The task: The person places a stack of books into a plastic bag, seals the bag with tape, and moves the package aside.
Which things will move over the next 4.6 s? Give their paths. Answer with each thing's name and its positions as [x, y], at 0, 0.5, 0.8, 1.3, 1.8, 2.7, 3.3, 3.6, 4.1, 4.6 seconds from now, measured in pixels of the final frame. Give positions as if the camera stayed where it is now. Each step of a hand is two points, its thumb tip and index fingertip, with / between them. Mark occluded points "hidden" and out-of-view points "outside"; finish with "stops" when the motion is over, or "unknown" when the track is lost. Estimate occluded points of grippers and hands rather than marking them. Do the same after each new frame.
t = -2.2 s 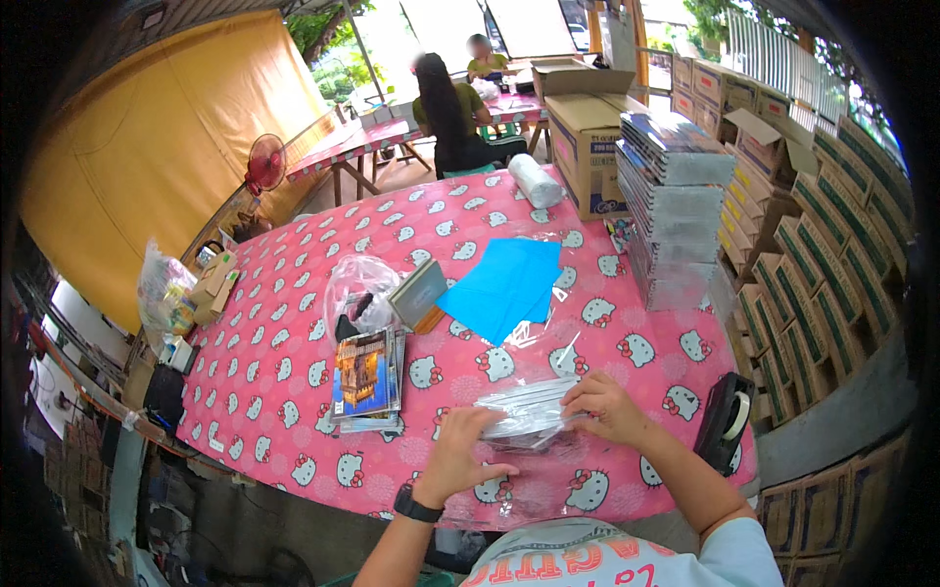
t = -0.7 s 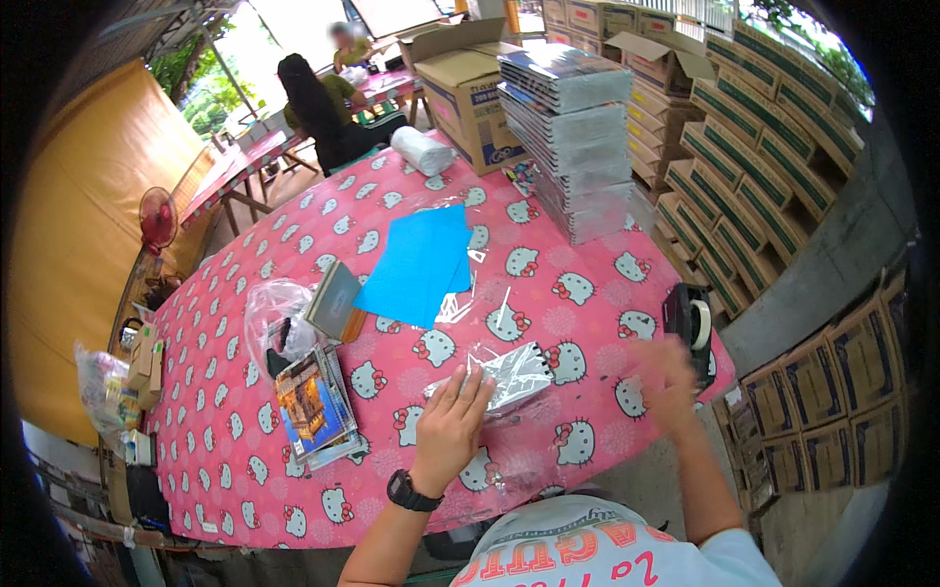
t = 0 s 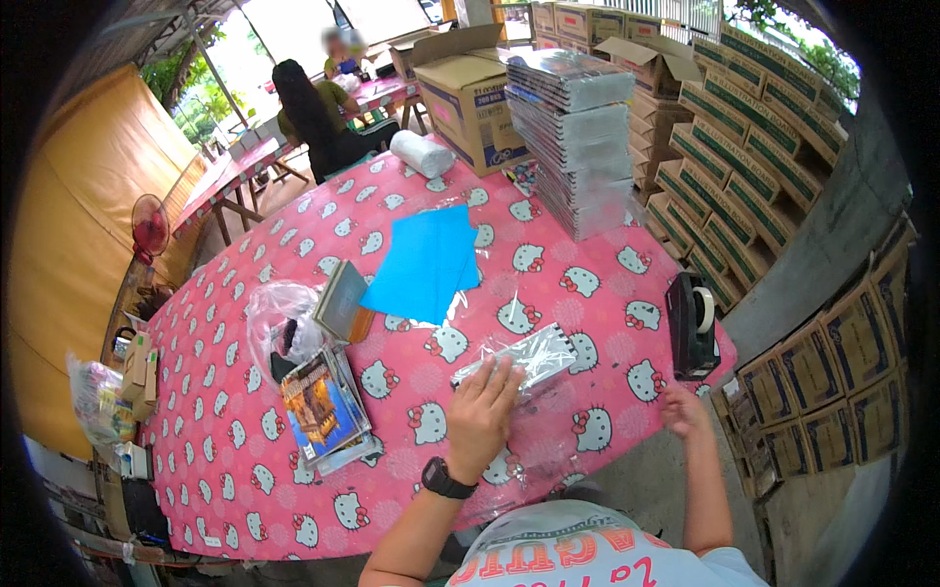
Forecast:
stack of spiral notebooks in clear plastic bag: [519, 368] [510, 372] [511, 365] [539, 429] [506, 391] [513, 385] [520, 382] [510, 394] [513, 397] [527, 383]
left hand: [506, 394]/[518, 370] [506, 401]/[508, 383] [518, 404]/[515, 374] [483, 425]/[487, 420] [497, 410]/[443, 372] [478, 368]/[457, 366] [535, 429]/[522, 418] [531, 461]/[520, 446] [528, 466]/[501, 409] [530, 458]/[530, 382]
right hand: [665, 397]/[667, 394] [527, 389]/[534, 406] [522, 391]/[531, 402] [556, 403]/[550, 394] [552, 383]/[535, 329] [548, 358]/[525, 324] [594, 380]/[571, 362] [571, 411]/[528, 396] [585, 422]/[533, 413] [668, 330]/[667, 301]

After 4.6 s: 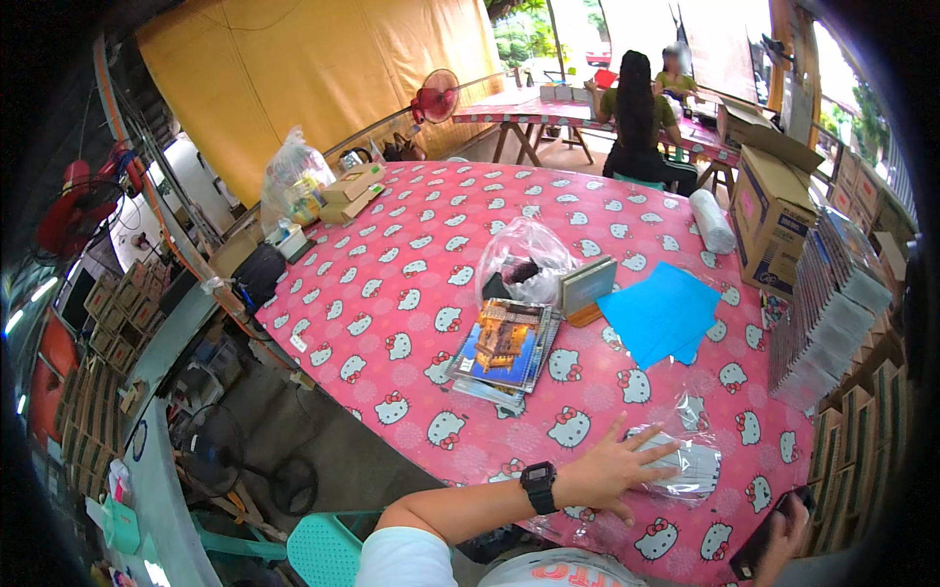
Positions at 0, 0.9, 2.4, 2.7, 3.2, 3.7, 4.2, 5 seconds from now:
stack of spiral notebooks in clear plastic bag: [676, 467] [688, 465] [673, 467] [667, 468] [686, 465] [672, 471] [658, 458] [676, 428]
left hand: [619, 518]/[681, 468] [627, 517]/[688, 469] [611, 510]/[667, 469] [613, 508]/[667, 467] [664, 469]/[674, 447] [659, 490]/[676, 451] [640, 471]/[653, 459] [674, 415]/[672, 408]
right hand: [768, 522]/[786, 501] [758, 518]/[753, 520] [666, 417]/[667, 430] [667, 454]/[692, 447] [715, 446]/[722, 425] [677, 484]/[697, 439] [666, 477]/[671, 469] [687, 421]/[693, 416]

